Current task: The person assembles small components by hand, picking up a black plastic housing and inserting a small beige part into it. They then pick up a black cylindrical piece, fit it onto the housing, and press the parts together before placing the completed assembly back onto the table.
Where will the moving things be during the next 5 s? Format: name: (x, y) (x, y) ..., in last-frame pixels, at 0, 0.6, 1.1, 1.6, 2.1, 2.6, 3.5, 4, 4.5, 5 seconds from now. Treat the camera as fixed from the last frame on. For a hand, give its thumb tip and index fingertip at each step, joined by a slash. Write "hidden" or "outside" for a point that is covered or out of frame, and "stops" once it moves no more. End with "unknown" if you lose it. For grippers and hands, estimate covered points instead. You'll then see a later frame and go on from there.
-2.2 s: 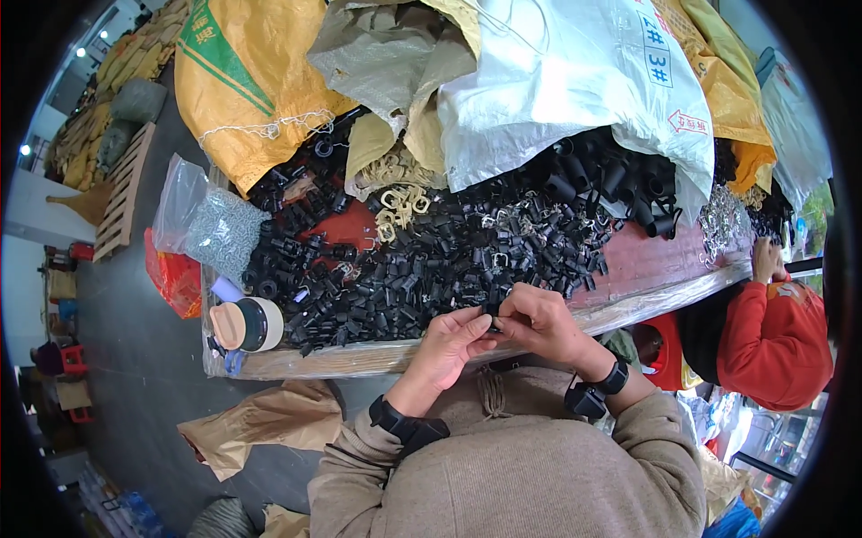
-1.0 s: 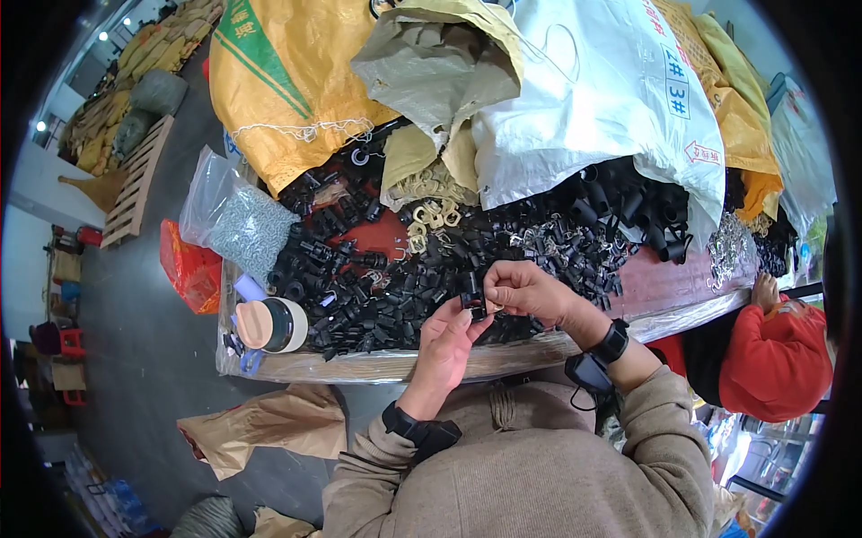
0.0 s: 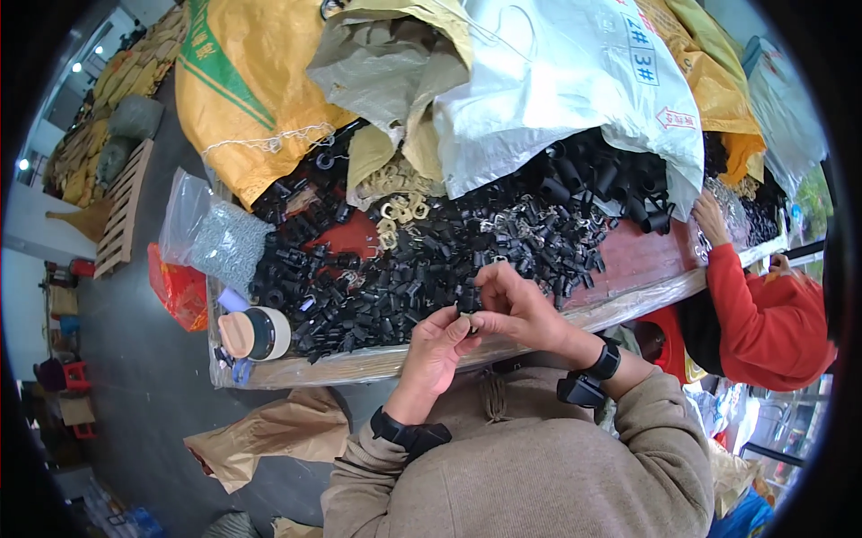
black plastic housing: (467, 309) (471, 301) (495, 296) (497, 317) (504, 313) (506, 310) (512, 321) (509, 318) hidden hidden
small beige plastic part: (470, 321) (471, 308) (496, 305) (494, 313) (504, 313) (505, 312) (511, 321) hidden hidden hidden
small black plastic button: hidden hidden (517, 299) (502, 319) hidden hidden hidden hidden hidden hidden
black cylindrical handle with strap: hidden hidden hidden hidden (663, 213) (645, 235) (548, 313) (549, 326) (580, 330) (574, 340)
left hand: (461, 321)/(470, 306) (459, 306)/(469, 297) (484, 305)/(491, 293) (484, 314)/(494, 308) (500, 311)/(510, 312) (501, 313)/(507, 302) (516, 328)/(515, 310) (510, 322)/(511, 305) (505, 323)/(509, 311) (508, 299)/(515, 291)
right hand: (480, 309)/(486, 306) (569, 265)/(570, 254) (524, 307)/(519, 286) (503, 330)/(510, 302) (559, 298)/(566, 277) (648, 252)/(652, 222) (554, 280)/(530, 293) (550, 315)/(523, 295) (571, 370)/(544, 312) (563, 374)/(538, 313)

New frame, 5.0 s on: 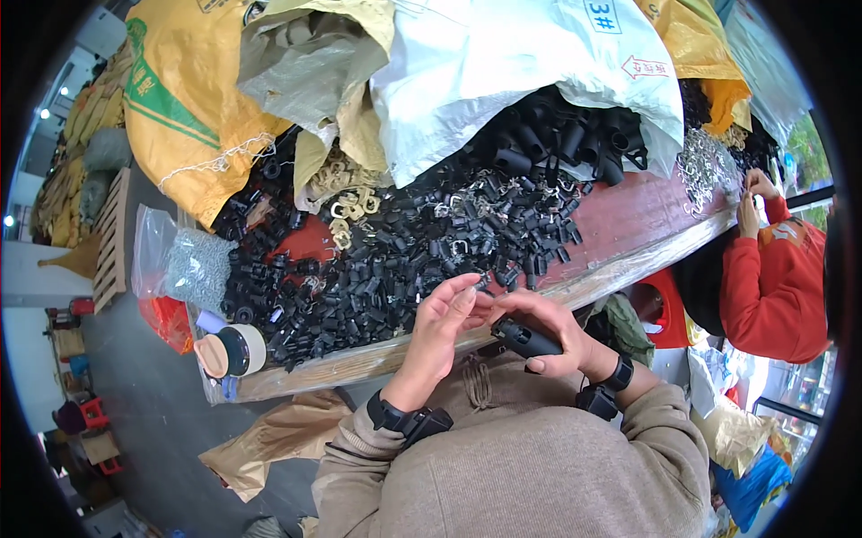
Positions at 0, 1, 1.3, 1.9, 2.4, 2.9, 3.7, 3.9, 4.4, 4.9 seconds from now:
black cylindrical handle with strap: (527, 340) (553, 333) hidden hidden hidden hidden hidden hidden hidden hidden
black plastic housing: hidden hidden hidden (368, 302) (425, 306) (429, 308) (439, 295) (445, 297) (441, 296) (458, 294)
left hand: (468, 289)/(479, 277) (409, 255)/(395, 238) (321, 266)/(306, 261) (358, 303)/(361, 310) (428, 318)/(429, 295) (452, 315)/(447, 304) (455, 292)/(453, 290) (460, 294)/(457, 293) (451, 295)/(448, 280) (442, 298)/(461, 277)
right hand: (532, 367)/(500, 302) (574, 335)/(554, 309) (626, 343)/(631, 326) (495, 279)/(498, 275) (495, 282)/(495, 275) (489, 289)/(490, 284) (475, 292)/(480, 296) (471, 296)/(475, 298) (485, 286)/(488, 284) (475, 305)/(478, 302)

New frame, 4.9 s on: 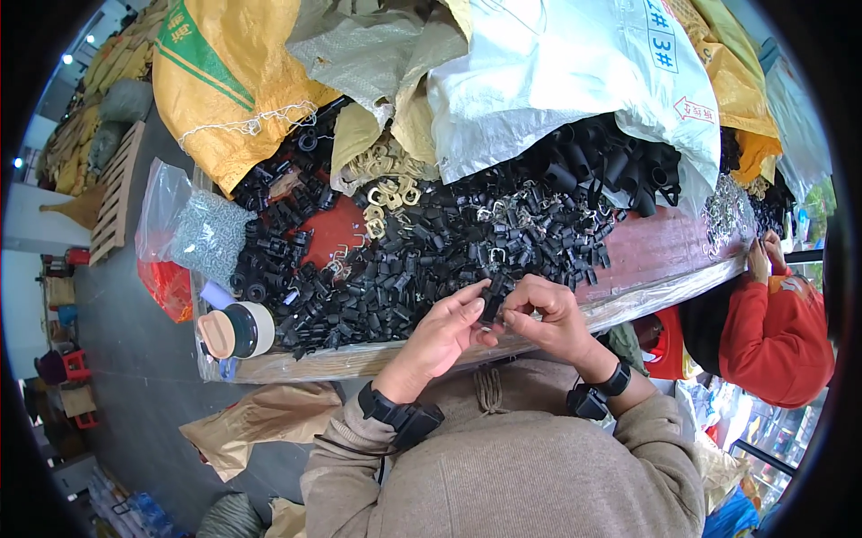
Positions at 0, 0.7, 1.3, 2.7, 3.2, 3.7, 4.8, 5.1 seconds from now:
black plastic housing: (493, 301) (501, 307) (466, 298) (467, 291) (480, 304) (475, 300) (434, 284) (441, 286)
metal wire clip: hidden hidden hidden (494, 292) (483, 317) (476, 322) hidden hidden
left hand: (479, 303)/(496, 284) (494, 322)/(508, 308) (456, 308)/(470, 297) (455, 305)/(469, 284) (465, 313)/(475, 297) (463, 315)/(475, 300) (426, 300)/(442, 283) (431, 300)/(446, 283)
right hand: (509, 315)/(512, 312) (509, 331)/(509, 324) (505, 262)/(504, 251) (503, 288)/(505, 293) (493, 311)/(500, 306) (486, 319)/(497, 310) (474, 270)/(468, 273) (483, 285)/(472, 282)

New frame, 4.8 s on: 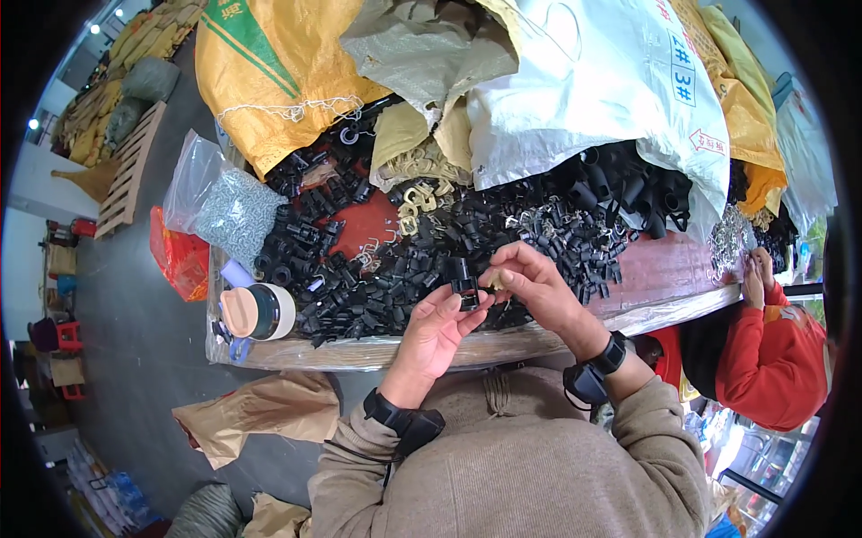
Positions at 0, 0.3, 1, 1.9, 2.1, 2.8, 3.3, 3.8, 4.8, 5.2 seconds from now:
black plastic housing: (463, 282) (470, 285) (483, 296) (476, 300) (471, 300) (485, 286) (483, 284) (484, 288) (501, 310) (495, 304)
small beige plastic part: (496, 280) (500, 291) (485, 310) (476, 311) (471, 310) (486, 297) (485, 293) (485, 298) (501, 310) (497, 305)
small black plastic button: hidden hidden hidden hidden hidden (519, 247) (502, 280) (510, 289) hidden hidden
left hand: (455, 297)/(470, 283) (460, 298)/(474, 283) (469, 311)/(483, 304) (463, 308)/(480, 305) (460, 309)/(479, 304) (478, 302)/(491, 286) (478, 300)/(490, 285) (478, 305)/(490, 290) (504, 311)/(514, 306) (489, 303)/(497, 290)
right hand: (502, 273)/(495, 275) (508, 288)/(497, 285) (494, 308)/(491, 306) (493, 283)/(496, 267) (530, 244)/(528, 230) (523, 259)/(524, 245) (508, 281)/(501, 282) (516, 289)/(514, 289) (516, 301)/(520, 299) (583, 206)/(592, 182)

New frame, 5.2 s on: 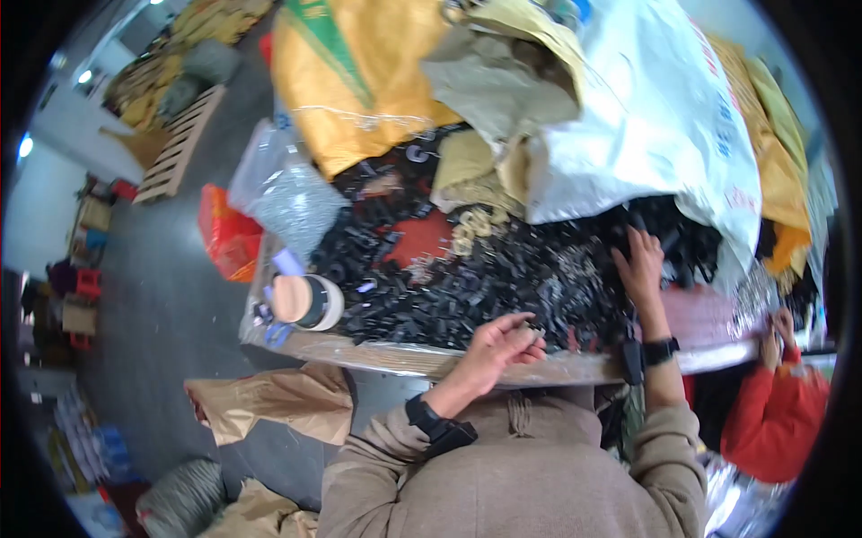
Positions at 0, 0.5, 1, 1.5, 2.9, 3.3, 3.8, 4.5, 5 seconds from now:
black plastic housing: (531, 331) (530, 328) (533, 349) (512, 328) hidden hidden hidden hidden hidden
black cylindrical handle with strap: hidden (595, 315) (566, 355) (541, 351) (568, 371) (646, 391) hidden hidden hidden
black plastic housing: hidden hidden hidden hidden hidden hidden hidden (480, 340) (522, 342)
left hand: (526, 329)/(533, 319) (529, 327)/(533, 315) (542, 351)/(547, 337) (522, 331)/(519, 308) (540, 367)/(541, 331) (471, 317)/(462, 287) (398, 280)/(394, 254) (476, 318)/(488, 325) (526, 342)/(531, 332)
right hand: (620, 251)/(631, 229) (594, 337)/(601, 306) (553, 374)/(560, 342) (558, 391)/(528, 314) (596, 378)/(549, 342) (639, 402)/(643, 383) (625, 392)/(629, 385) (574, 337)/(576, 333) (576, 333)/(579, 331)

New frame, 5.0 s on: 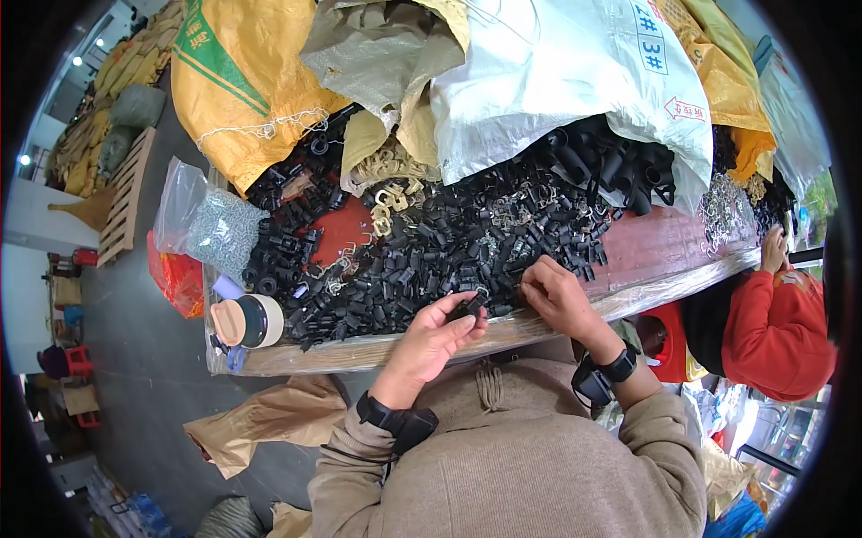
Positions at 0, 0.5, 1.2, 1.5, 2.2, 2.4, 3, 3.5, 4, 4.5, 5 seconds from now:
black plastic housing: (467, 309) (501, 301) (506, 305) (504, 306) (493, 304) (493, 305) (492, 300) (493, 286) (491, 287) (496, 298) (494, 306)
metal wire clip: hidden hidden hidden hidden hidden hidden (567, 236) (531, 268) (503, 294) (497, 307) hidden
left hand: (470, 308)/(476, 296) (488, 301)/(502, 287) (497, 318)/(508, 305) (489, 316)/(500, 306) (479, 312)/(492, 301) (479, 312)/(491, 299) (476, 310)/(488, 296) (480, 293)/(493, 280) (475, 289)/(493, 279) (479, 302)/(494, 288) (483, 305)/(495, 302)
right hand: (528, 287)/(531, 284) (511, 315)/(517, 311) (512, 323)/(514, 319) (532, 299)/(534, 296) (587, 214)/(595, 208) (579, 221)/(586, 215) (576, 233)/(572, 246) (541, 257)/(539, 275) (514, 288)/(518, 288) (509, 297)/(514, 296) (506, 312)/(509, 308)

